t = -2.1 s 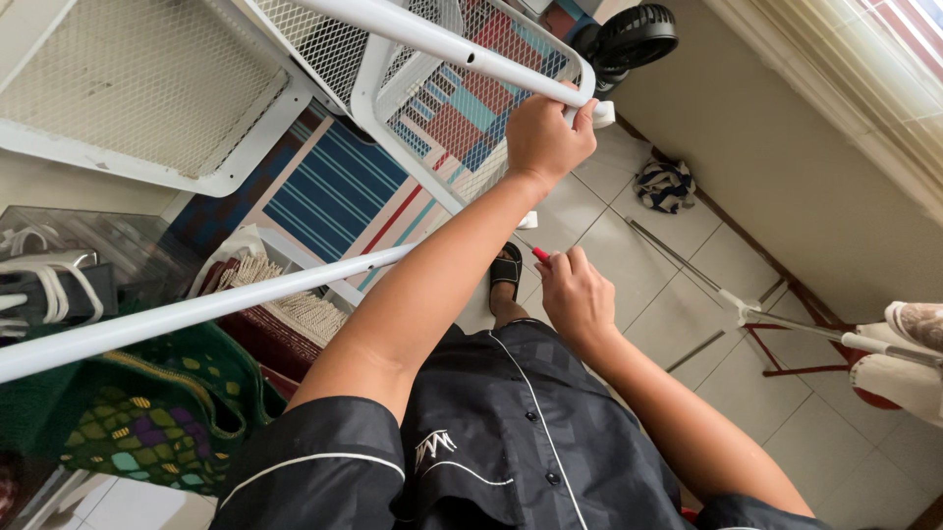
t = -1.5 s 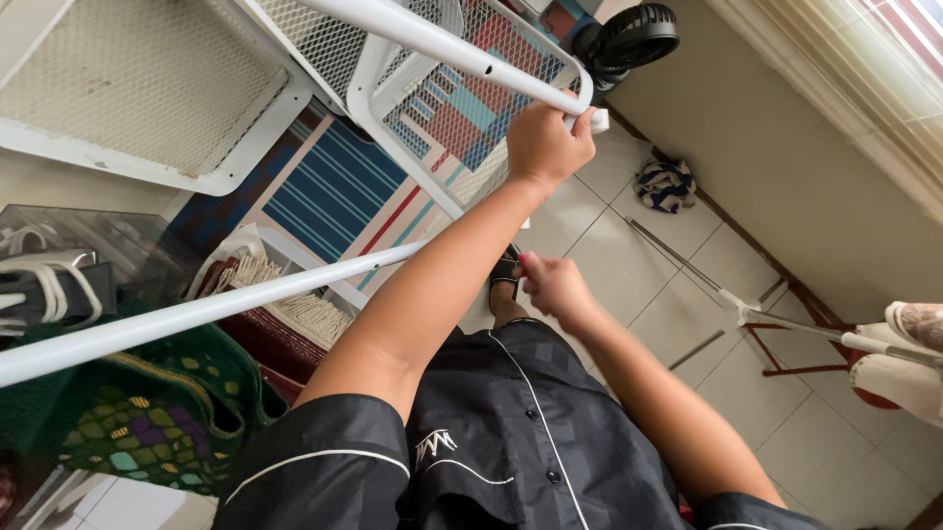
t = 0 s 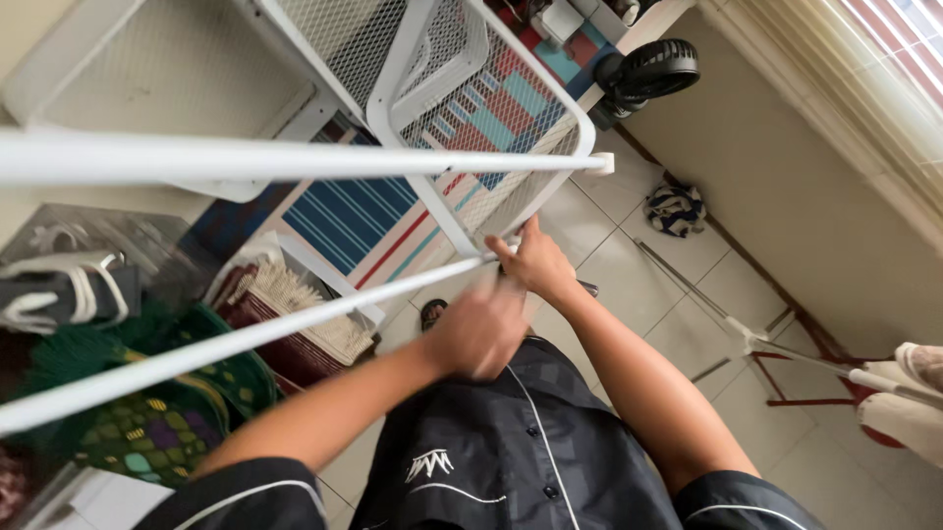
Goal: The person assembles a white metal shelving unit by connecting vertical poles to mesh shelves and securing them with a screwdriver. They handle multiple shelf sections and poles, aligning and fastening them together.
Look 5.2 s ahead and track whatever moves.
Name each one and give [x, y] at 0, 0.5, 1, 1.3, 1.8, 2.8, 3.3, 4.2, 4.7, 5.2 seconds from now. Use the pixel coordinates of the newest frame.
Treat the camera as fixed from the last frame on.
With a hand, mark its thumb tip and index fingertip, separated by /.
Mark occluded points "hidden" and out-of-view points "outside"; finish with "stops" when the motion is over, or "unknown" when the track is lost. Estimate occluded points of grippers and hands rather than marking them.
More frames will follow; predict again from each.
red-handled screwdriver: [584, 286] [605, 289] [628, 292] [647, 294] [666, 265] [613, 258] [612, 242] [621, 248] [622, 245] [613, 245]
white mesh shelf basket: [483, 125] [489, 114] [520, 125] [520, 153] [526, 154] [518, 151] [514, 148] [520, 151] [517, 150] [505, 155]
white U-shaped pole frame: [280, 162] [276, 193] [273, 250] [279, 165] [293, 137] [317, 106] [323, 92] [319, 86] [323, 108] [313, 107]
left hand: [513, 302]/[512, 271] [496, 264]/[496, 245] [554, 249]/[549, 241] [578, 255]/[562, 252] [578, 254]/[560, 252] [572, 245]/[559, 245] [573, 239]/[566, 238] [550, 237]/[563, 235] stops
right hand: [491, 245]/[526, 224] [502, 253]/[520, 247] [578, 273]/[565, 256] [605, 284]/[603, 255] [619, 281]/[608, 254] [614, 271]/[610, 279] [641, 262]/[634, 243] [651, 267]/[643, 251] [628, 258]/[639, 252] [628, 265]/[635, 250]

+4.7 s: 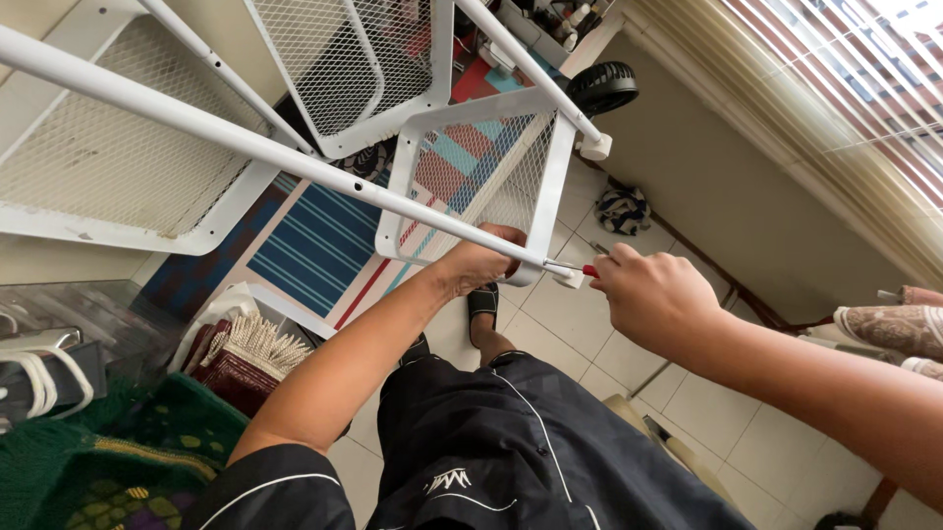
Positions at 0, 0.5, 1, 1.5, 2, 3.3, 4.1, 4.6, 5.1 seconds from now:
red-handled screwdriver: [591, 271] [583, 270] [602, 273] [592, 280] [587, 288] [578, 194] [401, 295] [499, 120] [493, 91]
white mesh shelf basket: [474, 180] [463, 186] [456, 192] [451, 206] [453, 191] [422, 170] [361, 210] [364, 199] [391, 176]
white U-shaped pole frame: [265, 150] [252, 149] [491, 127] [463, 157] [364, 168] outside [246, 48] outside [14, 308]
left hand: [521, 266]/[533, 260] [519, 263]/[532, 257] [545, 256]/[549, 256] [541, 281]/[540, 272] [534, 271]/[530, 269] [327, 198]/[330, 198] [178, 125]/[205, 139] [139, 259]/[121, 247] [311, 408]/[312, 412]
right hand: [599, 283]/[607, 276] [598, 289]/[603, 273] [595, 265]/[601, 288] [595, 295]/[606, 284] [585, 279]/[581, 301] [533, 190]/[544, 196] [373, 308]/[378, 291] [499, 127]/[505, 118] [481, 8]/outside

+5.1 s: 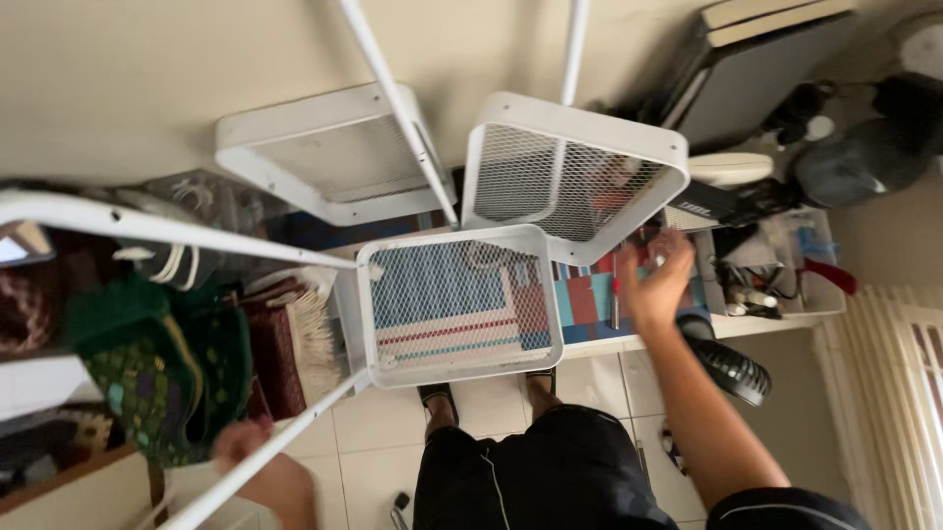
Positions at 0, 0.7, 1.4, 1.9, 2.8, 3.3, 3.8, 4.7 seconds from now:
white mesh shelf basket: [457, 306] [448, 308] [443, 360] [419, 340] [431, 316] [440, 305] [436, 320] [382, 327]
white U-shaped pole frame: [162, 231] [80, 339] [107, 375] [115, 346] [110, 240] [129, 266] [117, 229] [31, 312]
white mesh shelf basket: [572, 180] [544, 190] [318, 193] [325, 192] [341, 163] stops
white U-shaped pole frame: [395, 103] [395, 103] [395, 103] [395, 103] [395, 103] [637, 90] [642, 83] [654, 64]
left hand: [250, 429]/[250, 430] [240, 443]/[242, 422] [166, 489]/[215, 475] [153, 466]/[199, 456] [108, 486]/[184, 471] [69, 503]/[159, 487] [95, 474]/[167, 462] [88, 472]/[110, 452]
right hand: [623, 254]/[660, 235] [627, 200]/[626, 203] [413, 173]/[427, 164] [406, 167]/[422, 171] [578, 179]/[620, 136] [584, 167]/[582, 188] unknown

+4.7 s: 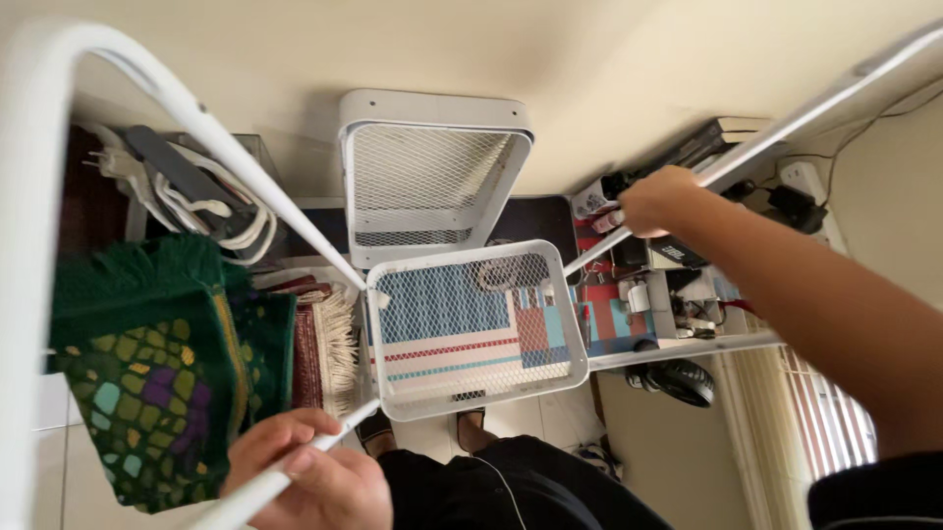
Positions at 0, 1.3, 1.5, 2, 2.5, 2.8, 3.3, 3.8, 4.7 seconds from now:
white mesh shelf basket: [474, 330] [468, 324] [478, 324] [503, 310] [512, 313] [507, 301] [479, 301] [478, 306] [516, 312]
white U-shaped pole frame: [29, 265] [564, 286] [546, 309] [643, 170] stops
white U-shaped pole frame: [766, 140] [772, 160] [770, 164] outside [681, 227] [547, 183] [522, 257] [572, 312] [513, 266]
left hand: [289, 447]/[278, 431] [548, 441]/[547, 408] [624, 452]/[617, 398] [798, 352]/[812, 327] [715, 401]/[693, 361] [639, 366]/[622, 329] [567, 259]/[547, 262] [555, 265]/[547, 269] [594, 265]/[584, 249]
right hand: [645, 222]/[645, 218] [571, 229]/[579, 214] [571, 223]/[580, 209] [543, 325]/[540, 298] [593, 345]/[608, 323] [587, 352]/[592, 344] [569, 370]/[573, 364] [579, 366]/[584, 357] [567, 270]/[560, 263]

